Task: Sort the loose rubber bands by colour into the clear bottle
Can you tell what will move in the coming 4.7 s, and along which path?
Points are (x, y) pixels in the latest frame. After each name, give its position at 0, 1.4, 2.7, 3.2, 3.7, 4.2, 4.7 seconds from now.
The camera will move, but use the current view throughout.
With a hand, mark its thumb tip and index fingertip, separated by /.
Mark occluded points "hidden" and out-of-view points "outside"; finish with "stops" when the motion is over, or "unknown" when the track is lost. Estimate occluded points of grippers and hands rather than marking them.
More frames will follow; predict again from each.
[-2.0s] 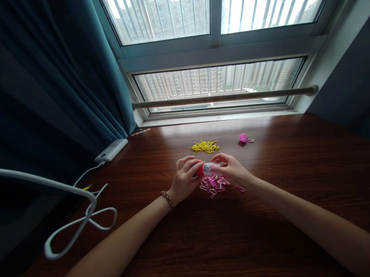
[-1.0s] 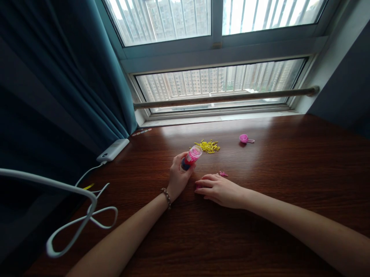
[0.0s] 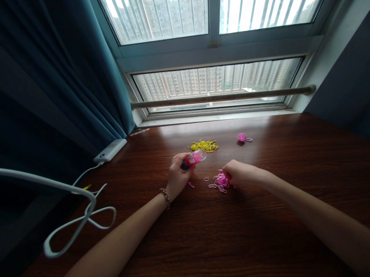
clear plastic bottle: (193, 160) (200, 164) (204, 168) (191, 160) (193, 161) (218, 149) (244, 159)
left hand: (193, 165)/(191, 156) (196, 168)/(199, 158) (200, 174)/(204, 164) (194, 166)/(188, 156) (196, 168)/(190, 159) (197, 183)/(194, 175) (215, 183)/(213, 176)
right hand: (235, 181)/(232, 184) (214, 162)/(216, 161) (211, 169)/(217, 166) (214, 162)/(212, 165) (213, 173)/(209, 162) (219, 163)/(217, 148) (244, 172)/(243, 157)

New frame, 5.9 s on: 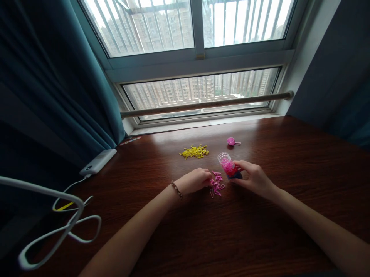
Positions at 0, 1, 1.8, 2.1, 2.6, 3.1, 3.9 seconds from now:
clear plastic bottle: (230, 167) (230, 177) (230, 175) stops
left hand: (214, 184)/(212, 186) (215, 172)/(211, 171) (211, 167)/(211, 163) (206, 162)/(207, 160) (209, 167)/(212, 166) (211, 169)/(215, 164) (214, 170)/(212, 157)
right hand: (233, 179)/(230, 165) (233, 188)/(226, 176) (233, 185)/(226, 173) (232, 183)/(226, 172) (233, 184)/(226, 172) (232, 187)/(226, 174) (232, 182)/(227, 171)

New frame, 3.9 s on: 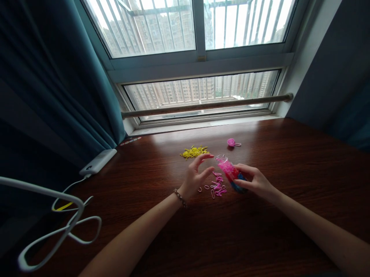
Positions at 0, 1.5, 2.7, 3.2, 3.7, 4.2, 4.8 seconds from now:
clear plastic bottle: (232, 174) (191, 165) (193, 167) (197, 172) (196, 171) (188, 161) (189, 162)
pink rubber bands: (218, 186) (215, 187) (219, 193) (221, 200) (221, 200) (223, 201) (215, 193)
left hand: (215, 170)/(214, 158) (192, 170)/(190, 160) (193, 172)/(193, 161) (197, 177)/(200, 167) (197, 177)/(198, 166) (190, 167)/(186, 159) (191, 169)/(188, 160)
right hand: (234, 183)/(228, 172) (212, 181)/(209, 178) (218, 191)/(217, 192) (213, 172)/(213, 172) (212, 169)/(209, 166) (239, 205)/(238, 197) (218, 190)/(215, 189)

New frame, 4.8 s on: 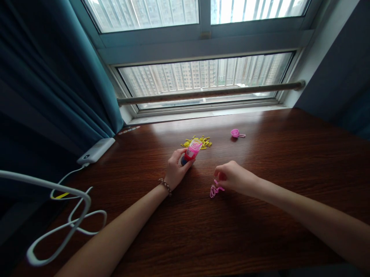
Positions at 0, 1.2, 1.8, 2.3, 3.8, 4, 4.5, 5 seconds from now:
clear plastic bottle: (191, 153) (194, 157) (200, 164) (203, 166) (200, 166) (202, 169) (202, 165) (232, 138)
pink rubber bands: (218, 185) (217, 177) (213, 162) (215, 163) (210, 162) (209, 167) (205, 162) (234, 133)
left hand: (193, 160)/(189, 150) (196, 163)/(194, 152) (200, 170)/(202, 158) (202, 174)/(205, 161) (202, 170)/(200, 160) (203, 176)/(204, 163) (202, 175)/(201, 160) (202, 171)/(200, 156)
right hand: (221, 182)/(217, 181) (216, 178)/(215, 179) (215, 162)/(215, 162) (220, 160)/(222, 158) (215, 160)/(217, 159) (215, 163)/(220, 161) (210, 176)/(208, 159) (227, 145)/(233, 135)

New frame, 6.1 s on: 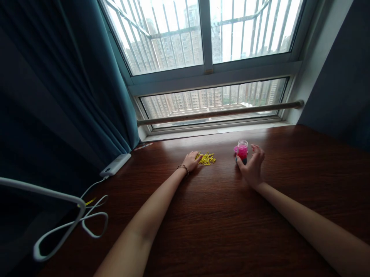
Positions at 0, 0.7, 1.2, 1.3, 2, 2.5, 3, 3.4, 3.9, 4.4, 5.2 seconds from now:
clear plastic bottle: (242, 153) (241, 154) (241, 154) (241, 154) (241, 154) (241, 154) (241, 154) (241, 155) (241, 171) (235, 178) (233, 185)
pink rubber bands: (243, 149) (242, 149) (242, 149) (242, 149) (242, 149) (242, 149) (242, 149) (242, 152) (239, 167) (231, 177) (229, 184)
yellow rubber bands: (206, 158) (200, 170) (209, 183) (208, 183) (210, 190) (209, 194) (212, 194) (217, 195) (220, 192) (208, 186) (211, 188)
left hand: (202, 156)/(201, 153) (194, 159)/(198, 160) (201, 176)/(204, 171) (202, 177)/(202, 170) (205, 178)/(208, 170) (198, 175)/(205, 181) (204, 182)/(205, 176) (217, 211)/(226, 187) (223, 194)/(225, 192) (215, 175)/(214, 171) (220, 180)/(219, 180)
right hand: (238, 159)/(248, 147) (202, 161)/(200, 164) (218, 174)/(213, 174) (215, 181)/(209, 180) (213, 180)/(212, 173) (214, 181)/(212, 186) (237, 155)/(255, 141) (237, 158)/(244, 149) (239, 177)/(240, 164) (237, 186)/(230, 173) (235, 194)/(226, 179)

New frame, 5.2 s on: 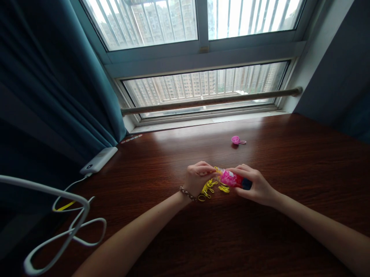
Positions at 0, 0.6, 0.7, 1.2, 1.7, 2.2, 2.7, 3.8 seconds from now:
clear plastic bottle: (234, 179) (234, 177) (234, 177) (234, 180) (236, 176) (235, 180) (239, 169) (233, 181)
pink rubber bands: (229, 178) (229, 176) (230, 177) (229, 179) (232, 175) (233, 181) (237, 167) (231, 181)
left hand: (219, 174)/(218, 174) (215, 172)/(215, 166) (216, 172)/(214, 165) (218, 174)/(213, 167) (215, 170)/(216, 158) (219, 174)/(224, 159) (209, 168)/(205, 161) (215, 175)/(215, 172)
right hand: (235, 188)/(226, 173) (235, 185)/(227, 171) (235, 187)/(227, 172) (235, 188)/(226, 173) (237, 183)/(228, 169) (236, 188)/(227, 173) (237, 175)/(234, 162) (234, 190)/(226, 176)

